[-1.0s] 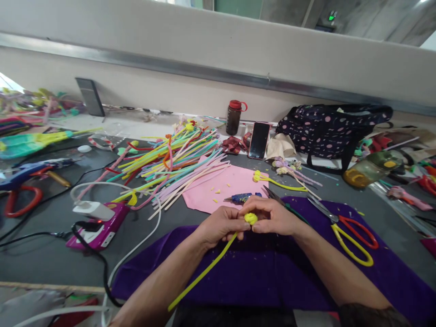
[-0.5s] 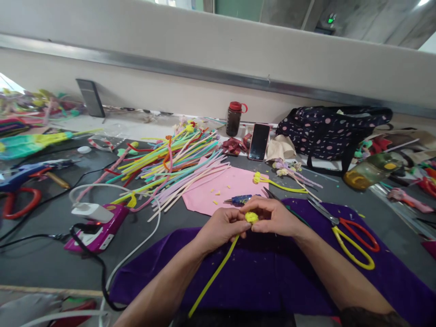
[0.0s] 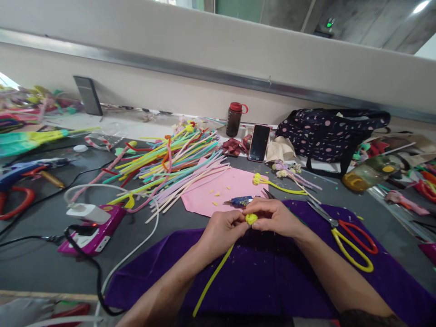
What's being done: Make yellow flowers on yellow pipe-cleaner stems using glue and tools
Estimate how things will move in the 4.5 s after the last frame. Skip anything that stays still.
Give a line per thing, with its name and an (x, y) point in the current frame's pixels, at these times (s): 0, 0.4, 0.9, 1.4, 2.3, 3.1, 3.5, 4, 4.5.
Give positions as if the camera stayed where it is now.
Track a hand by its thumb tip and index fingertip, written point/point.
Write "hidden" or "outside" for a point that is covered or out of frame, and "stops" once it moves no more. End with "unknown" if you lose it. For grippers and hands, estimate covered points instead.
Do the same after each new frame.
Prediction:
yellow pipe-cleaner flower with stem: (251, 219) (248, 218) (250, 212) (250, 213) (249, 217) (249, 215) (251, 214) (250, 215) (254, 210)
left hand: (245, 225)/(244, 234) (244, 223)/(243, 233) (248, 218)/(245, 215) (246, 214)/(246, 214) (248, 219)/(245, 223) stops
right hand: (252, 227)/(244, 216) (250, 224)/(243, 217) (252, 220)/(249, 210) (251, 217)/(247, 210) (252, 223)/(249, 216) (252, 228)/(245, 207) (248, 224)/(242, 210) (249, 221)/(243, 214) (258, 207)/(247, 200)

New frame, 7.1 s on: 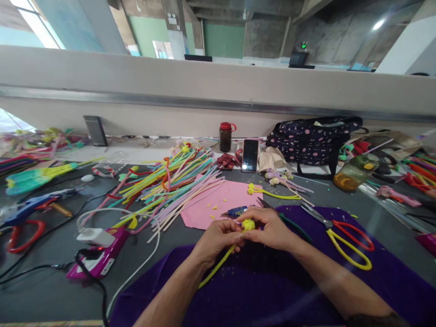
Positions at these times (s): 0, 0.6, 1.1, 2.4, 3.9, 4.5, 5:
yellow pipe-cleaner flower with stem: (248, 225) (246, 223) (226, 210) (216, 208) (255, 268) (244, 231) (222, 204)
green-handled scissors: (281, 216) (281, 216) (280, 216) (268, 208) (244, 259) (251, 234) (267, 225)
left hand: (245, 235)/(242, 237) (243, 233)/(242, 236) (226, 222)/(227, 223) (216, 217)/(218, 220) (257, 285)/(253, 291) (244, 244)/(243, 247) (220, 210)/(220, 208)
right hand: (243, 236)/(237, 223) (245, 235)/(238, 220) (278, 206)/(274, 204) (266, 218)/(265, 209) (256, 277)/(253, 266) (265, 258)/(261, 253) (280, 251)/(282, 252)

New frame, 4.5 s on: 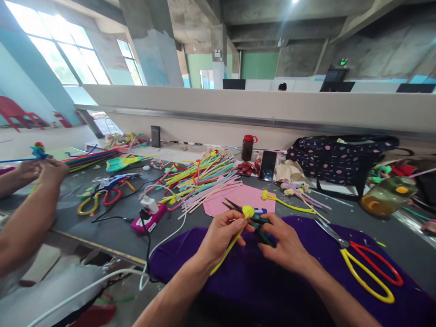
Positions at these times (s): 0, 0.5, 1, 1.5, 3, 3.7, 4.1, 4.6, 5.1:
yellow pipe-cleaner flower with stem: (248, 212) (235, 194) (236, 197) (234, 196) (236, 197) stops
green-handled scissors: (255, 221) (270, 220) (267, 223) stops
left hand: (246, 219)/(246, 224) (234, 198)/(233, 198) (233, 201)/(232, 200) (232, 201)/(230, 199) (233, 201)/(232, 200) stops
right hand: (264, 244)/(261, 238) (278, 243)/(281, 243) (276, 246)/(280, 246) (272, 243)/(277, 246) (273, 244)/(280, 245) (273, 244)/(280, 245) (273, 244)/(281, 245) (273, 242)/(283, 246) (275, 242)/(284, 248)

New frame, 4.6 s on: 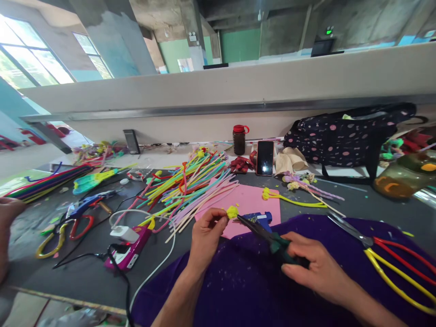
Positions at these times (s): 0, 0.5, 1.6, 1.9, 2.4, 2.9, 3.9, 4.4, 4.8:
yellow pipe-cleaner flower with stem: (232, 213) (234, 214) (230, 213) (228, 212) (229, 213) (230, 213) (233, 214) (234, 215) (222, 209)
right hand: (287, 268)/(302, 274) (290, 267)/(304, 275) (286, 275)/(297, 278) (285, 276)/(295, 278) (286, 275)/(297, 277) (286, 276)/(298, 279) (287, 269)/(302, 276) (286, 269)/(302, 274) (289, 277)/(301, 282)

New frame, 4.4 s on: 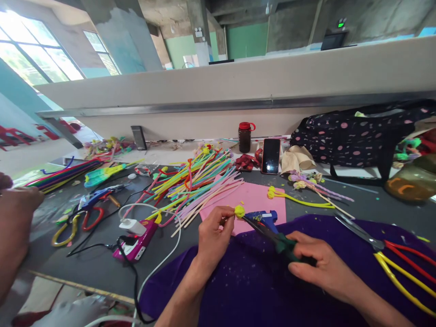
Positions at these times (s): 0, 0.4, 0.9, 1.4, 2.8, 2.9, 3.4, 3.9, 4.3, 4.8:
yellow pipe-cleaner flower with stem: (239, 212) (227, 206) (223, 205) (230, 209) (236, 211) stops
green-handled scissors: (280, 242) (280, 247) (283, 251) (282, 245) (278, 245) stops
left hand: (233, 218)/(236, 218) (230, 213)/(230, 212) (227, 214)/(228, 212) (237, 218)/(238, 219) (233, 220)/(234, 223) stops
right hand: (292, 268)/(308, 274) (295, 277)/(307, 282) (306, 288)/(309, 289) (297, 278)/(303, 282) (291, 275)/(305, 279) (291, 275)/(304, 278) (290, 275)/(304, 278) (290, 275)/(304, 278) (289, 272)/(304, 279) (288, 270)/(303, 278)

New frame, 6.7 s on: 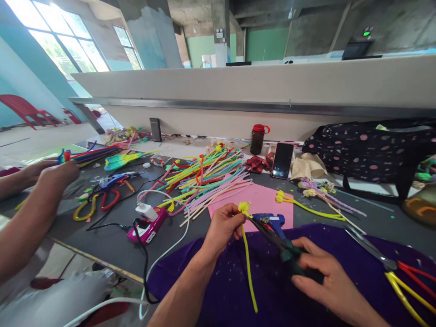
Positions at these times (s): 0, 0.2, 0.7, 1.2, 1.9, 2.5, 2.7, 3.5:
yellow pipe-cleaner flower with stem: (244, 209) (244, 208) (242, 207) (231, 207) (248, 210) (237, 205) stops
green-handled scissors: (286, 249) (286, 249) (285, 250) (284, 251) (323, 251) hidden hidden hidden
blue hot glue gun: (273, 221) (273, 221) (273, 221) (273, 221) (273, 221) (278, 217) (288, 212) (286, 233)
left hand: (247, 217)/(242, 218) (246, 215)/(243, 218) (248, 214)/(247, 215) (247, 214)/(244, 213) (251, 220)/(252, 226) (239, 214)/(240, 219) (237, 212)/(238, 218) (240, 210)/(243, 215)
right hand: (296, 279)/(306, 285) (297, 279)/(308, 285) (296, 278)/(305, 283) (297, 276)/(308, 283) (324, 267)/(329, 259) (285, 234)/(285, 233) (292, 232)/(289, 222) (286, 261)/(280, 245)

